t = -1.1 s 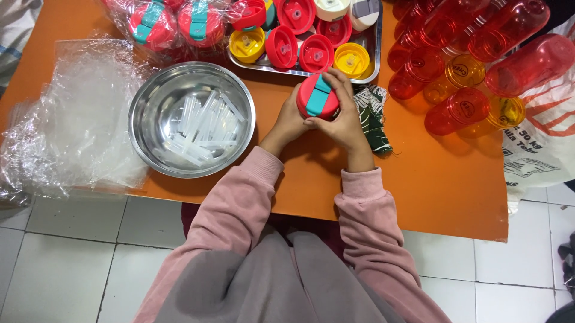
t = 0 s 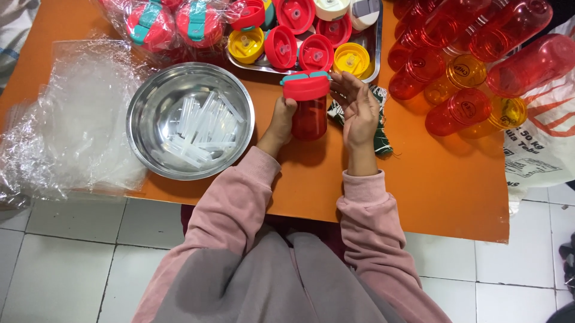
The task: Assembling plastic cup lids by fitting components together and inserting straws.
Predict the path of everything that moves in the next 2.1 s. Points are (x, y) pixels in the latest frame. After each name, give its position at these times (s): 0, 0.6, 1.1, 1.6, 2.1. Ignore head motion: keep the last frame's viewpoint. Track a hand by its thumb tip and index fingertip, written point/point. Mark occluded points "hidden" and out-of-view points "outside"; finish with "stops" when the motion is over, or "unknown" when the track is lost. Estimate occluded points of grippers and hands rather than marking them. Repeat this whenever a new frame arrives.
red cup with red and teal lid: (307, 105) (327, 102) (324, 122) (328, 106) (328, 112)
left hand: (291, 97)/(309, 87) (332, 130)/(321, 88) (308, 126)/(334, 115) (331, 132)/(330, 97) (326, 129)/(334, 91)
right hand: (367, 87)/(345, 72) (311, 113)/(337, 77) (368, 112)/(340, 68) (324, 114)/(348, 70) (340, 112)/(341, 72)

